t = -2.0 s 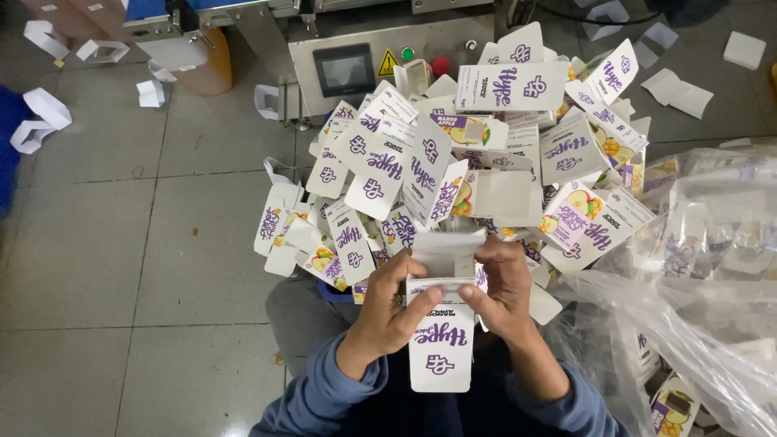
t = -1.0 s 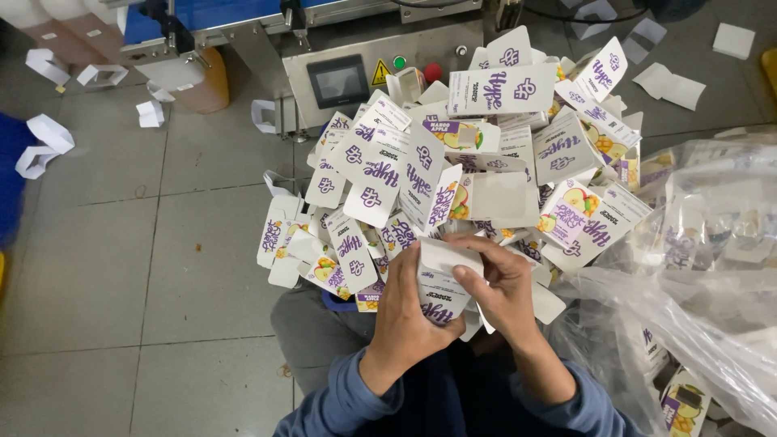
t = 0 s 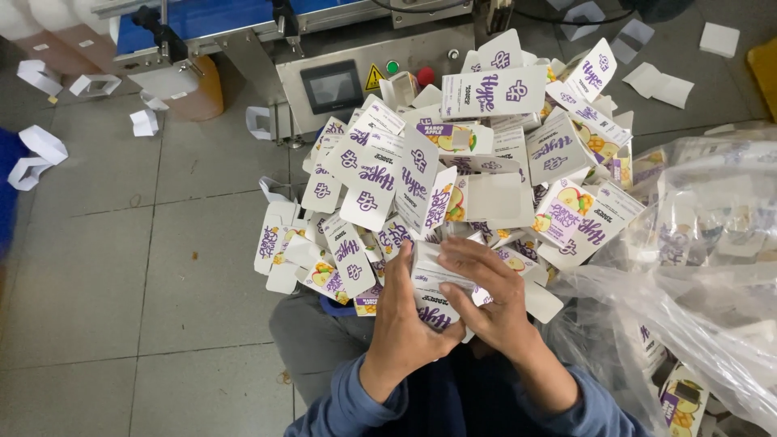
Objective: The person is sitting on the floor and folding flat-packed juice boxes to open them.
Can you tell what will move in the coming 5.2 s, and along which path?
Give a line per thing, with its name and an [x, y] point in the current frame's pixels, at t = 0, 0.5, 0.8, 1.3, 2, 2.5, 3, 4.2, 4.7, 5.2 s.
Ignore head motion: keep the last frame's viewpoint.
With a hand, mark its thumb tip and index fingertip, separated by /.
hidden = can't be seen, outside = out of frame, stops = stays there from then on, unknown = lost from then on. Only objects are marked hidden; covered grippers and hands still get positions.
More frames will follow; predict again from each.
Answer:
white and purple juice box: [442, 289] [452, 297] [456, 306] [450, 300] [632, 39] [507, 109] stops
white and purple juice box: [277, 240] [277, 240] [277, 240] [277, 240] [277, 240] [277, 240] [277, 240] [268, 227] [261, 214] [236, 200]
left hand: [459, 312]/[407, 243] [470, 327]/[429, 252] [477, 337]/[433, 261] [476, 329]/[419, 255] [284, 323]/[263, 308] unknown
right hand: [442, 290]/[439, 263] [458, 302]/[446, 280] [464, 313]/[452, 292] [478, 325]/[481, 287] [700, 89]/[685, 65] [632, 97]/[658, 58] [513, 393]/[498, 394] [415, 328]/[422, 340] [417, 327]/[417, 331] [417, 324]/[416, 327]

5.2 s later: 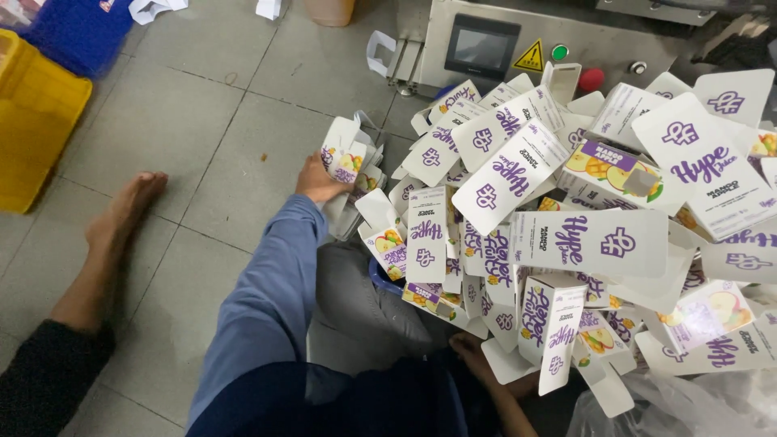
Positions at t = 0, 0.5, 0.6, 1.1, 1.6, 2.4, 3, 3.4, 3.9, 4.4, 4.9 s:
white and purple juice box: [345, 155] [322, 178] [370, 216] [671, 422] [685, 402] [579, 370] [557, 358] [560, 364] [562, 372] [564, 378] [554, 396]
left hand: [352, 187]/[326, 157] [340, 194]/[328, 179] [375, 230]/[371, 203] [510, 335]/[582, 327] outside/[688, 298] [589, 369]/[572, 285] [559, 406]/[550, 305] [543, 393]/[516, 281] [550, 406]/[521, 281] [564, 422]/[542, 290] [555, 436]/[555, 317]
right hand: [452, 341]/[449, 343] [469, 405]/[458, 400] [482, 436]/[467, 414] [688, 410]/[731, 396] [733, 378]/[720, 302] [612, 325]/[607, 327] [559, 352]/[633, 301] [586, 370]/[588, 335] [608, 371]/[591, 338] [577, 392]/[587, 363] [574, 419]/[584, 386]

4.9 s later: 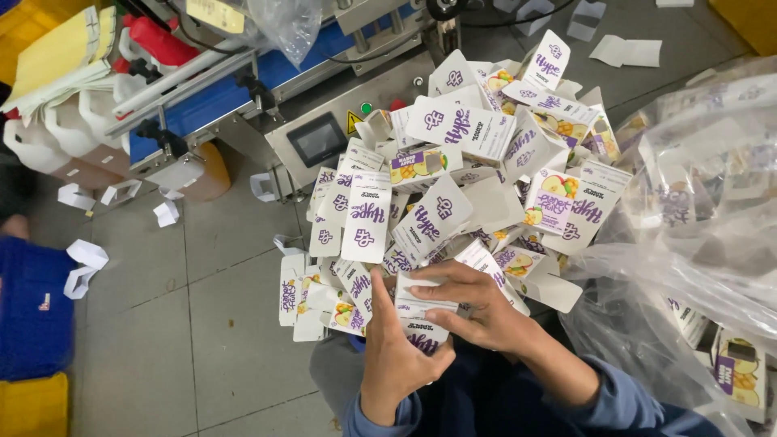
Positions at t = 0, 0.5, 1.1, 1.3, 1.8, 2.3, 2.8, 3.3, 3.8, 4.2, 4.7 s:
white and purple juice box: [424, 316] [454, 334] [346, 183] [356, 182] [351, 186] stops
white and purple juice box: [300, 294] [300, 294] [300, 294] [300, 294] [300, 294] [291, 298] [292, 294] [277, 351] [398, 334] [390, 320] [402, 308]
left hand: [446, 340]/[377, 270] [441, 378]/[406, 303] [355, 228]/[329, 203] [399, 224]/[352, 194] [310, 271]/[282, 249] [317, 320]/[276, 312] [303, 313]/[275, 306] [281, 387]/[261, 367] [384, 395]/[397, 321] [430, 386]/[373, 282] [399, 320]/[394, 318]
right hand: [430, 319]/[413, 295] [474, 316]/[465, 280] [484, 304]/[479, 288] [481, 306]/[476, 291] [468, 316]/[460, 305] [429, 361]/[420, 352] [418, 373]/[408, 366] [415, 348]/[405, 324] [430, 332]/[419, 335] [447, 333]/[433, 299] [443, 321]/[435, 302]

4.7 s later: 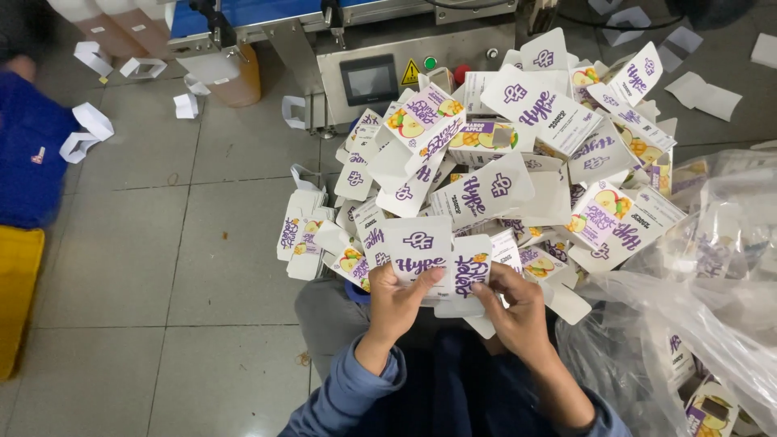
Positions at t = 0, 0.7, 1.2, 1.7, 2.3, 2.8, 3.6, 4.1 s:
white and purple juice box: [435, 265] [458, 273] [455, 271] [456, 284] [455, 308] [455, 314] [458, 291] [464, 293]
left hand: [439, 274]/[433, 271] [439, 286]/[442, 241] [480, 302]/[442, 213] [451, 299]/[424, 237] [448, 299]/[437, 283] [446, 300]/[439, 288] [470, 320]/[437, 248] [470, 325]/[441, 253]
right hand: [475, 290]/[474, 270] [477, 316]/[456, 260] [470, 300]/[471, 246] [474, 294]/[486, 234] [477, 294]/[474, 262] [481, 294]/[482, 300] [476, 294]/[485, 290] [476, 281]/[463, 253]

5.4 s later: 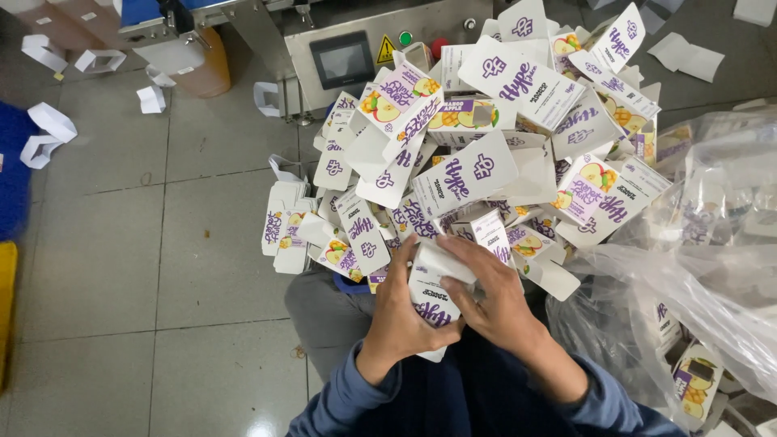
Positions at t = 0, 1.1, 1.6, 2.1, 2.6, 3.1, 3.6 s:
white and purple juice box: [437, 291] [434, 287] [434, 288] [434, 287] [435, 287] [438, 292] [451, 309]
left hand: [458, 320]/[414, 235] [456, 319]/[409, 232] [457, 317]/[405, 228] [458, 317]/[404, 226] [456, 317]/[406, 227] [459, 317]/[411, 231] [455, 303]/[450, 274]
right hand: [445, 286]/[444, 239] [473, 287]/[459, 234] [475, 273]/[460, 240] [473, 272]/[472, 263] [457, 284]/[476, 247] [458, 286]/[472, 283] [472, 298]/[468, 290]

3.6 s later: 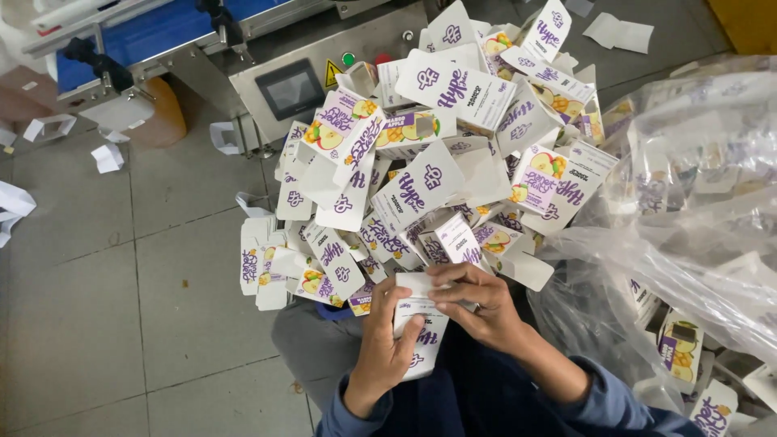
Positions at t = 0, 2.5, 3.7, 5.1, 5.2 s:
white and purple juice box: [419, 323] [492, 85] stops
white and purple juice box: [262, 261] [250, 239] [209, 306] [384, 285] [382, 281]
left hand: [421, 317]/[412, 290] [278, 258]/[235, 253] [261, 349]/[223, 296] [388, 308]/[389, 278] [377, 300]/[381, 269]
right hand: [437, 309]/[431, 302] [621, 217]/[599, 178] [389, 340]/[379, 318] [424, 293]/[432, 225] [429, 281]/[430, 227]

